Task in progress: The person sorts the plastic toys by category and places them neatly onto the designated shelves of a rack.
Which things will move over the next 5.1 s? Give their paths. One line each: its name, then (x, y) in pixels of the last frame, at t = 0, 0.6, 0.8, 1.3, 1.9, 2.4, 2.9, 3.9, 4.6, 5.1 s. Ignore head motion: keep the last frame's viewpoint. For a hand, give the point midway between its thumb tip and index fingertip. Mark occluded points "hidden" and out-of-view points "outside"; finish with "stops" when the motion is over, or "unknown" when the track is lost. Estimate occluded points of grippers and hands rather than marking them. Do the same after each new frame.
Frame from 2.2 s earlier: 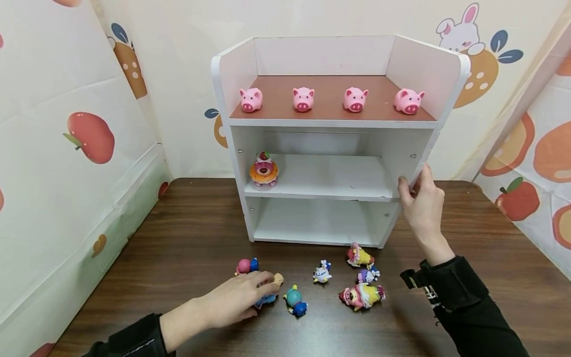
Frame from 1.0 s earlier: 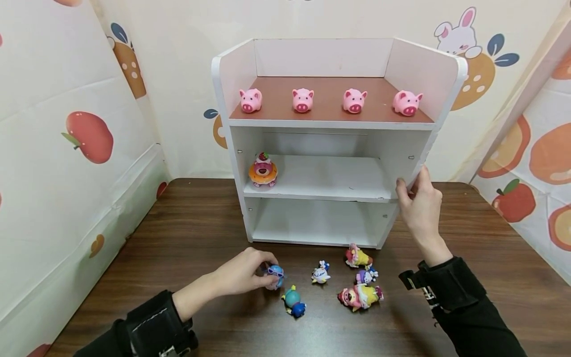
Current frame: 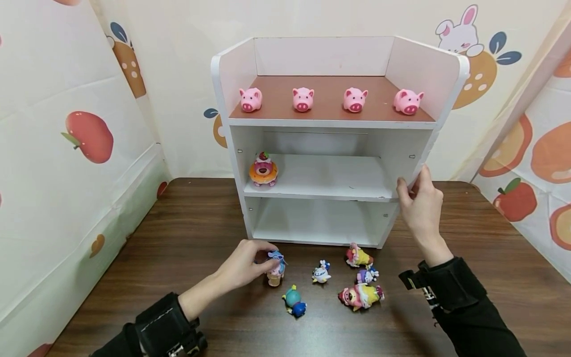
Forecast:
blue Eeyore ice cream cone toy: (276, 268) (291, 234) (296, 221) (305, 184) (305, 167) (303, 167) (302, 166) stops
left hand: (279, 260) (294, 227) (297, 213) (307, 175) (305, 155) (304, 157) (302, 155) (294, 159) (236, 151) (236, 158)

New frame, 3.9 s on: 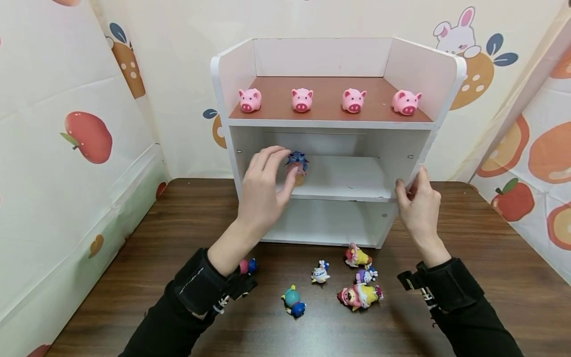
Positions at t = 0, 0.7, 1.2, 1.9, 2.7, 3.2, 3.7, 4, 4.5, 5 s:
left hand: (293, 160) (235, 151) (235, 158) (239, 161) stops
right hand: (407, 173) (406, 174) (406, 174) (406, 174) (402, 198) (350, 260) (346, 289) (348, 296) (351, 301) (354, 304)

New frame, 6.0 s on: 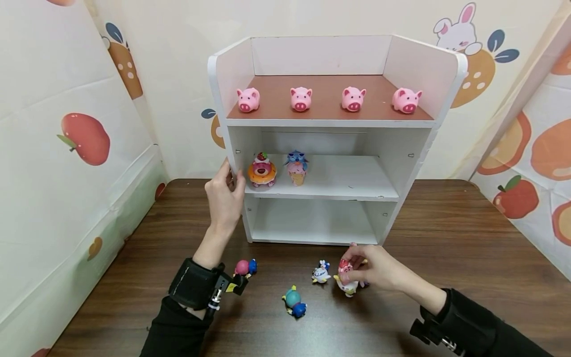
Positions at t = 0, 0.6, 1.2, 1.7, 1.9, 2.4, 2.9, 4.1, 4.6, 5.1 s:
pink bear sundae toy with red hat: (348, 278) (348, 247) (345, 198) (341, 172) stops
right hand: (343, 277) (346, 245) (347, 194) (345, 162) (345, 160) (346, 160) (345, 159) (353, 218) (343, 247) (346, 258)

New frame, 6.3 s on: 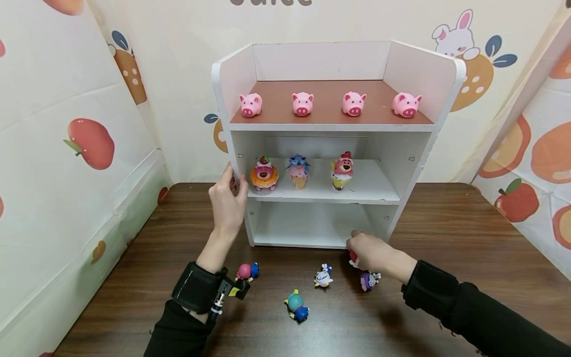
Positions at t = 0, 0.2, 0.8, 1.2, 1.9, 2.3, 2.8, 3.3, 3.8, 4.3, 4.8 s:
pink and yellow cupcake toy with red top: (354, 258) (356, 253) (360, 240) (369, 225) (378, 183) (375, 178) (376, 174) (375, 173) (378, 175) stops
right hand: (358, 263) (357, 259) (356, 241) (365, 228) (374, 184) (373, 178) (377, 175) (378, 173) (383, 174) (373, 216) (359, 256)

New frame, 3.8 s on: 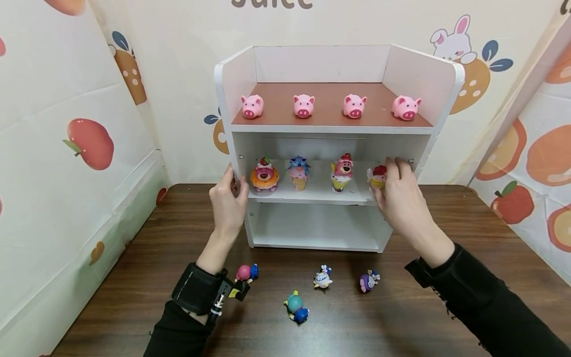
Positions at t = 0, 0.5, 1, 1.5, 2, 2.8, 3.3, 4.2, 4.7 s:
small purple duck figurine: (369, 282) (369, 282) (369, 282) (369, 282) hidden hidden (364, 275) (366, 247) (363, 237)
right hand: (383, 176) (373, 217) (359, 257) (361, 287) (360, 289) (361, 285) (365, 277) (366, 249) (369, 236)

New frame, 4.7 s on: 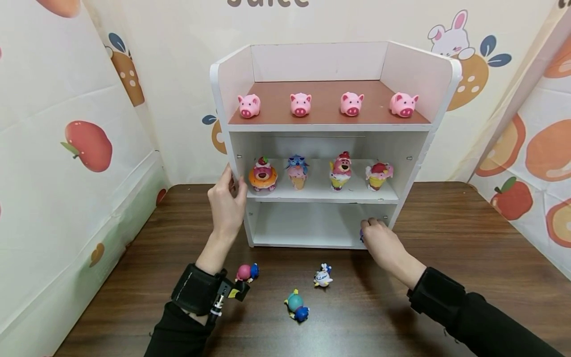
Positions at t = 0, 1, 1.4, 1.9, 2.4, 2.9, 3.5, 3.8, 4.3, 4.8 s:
right hand: (369, 234) (369, 228) (370, 227) (349, 247) (322, 274) (322, 286) (321, 282) (323, 279) (327, 274) (325, 274)

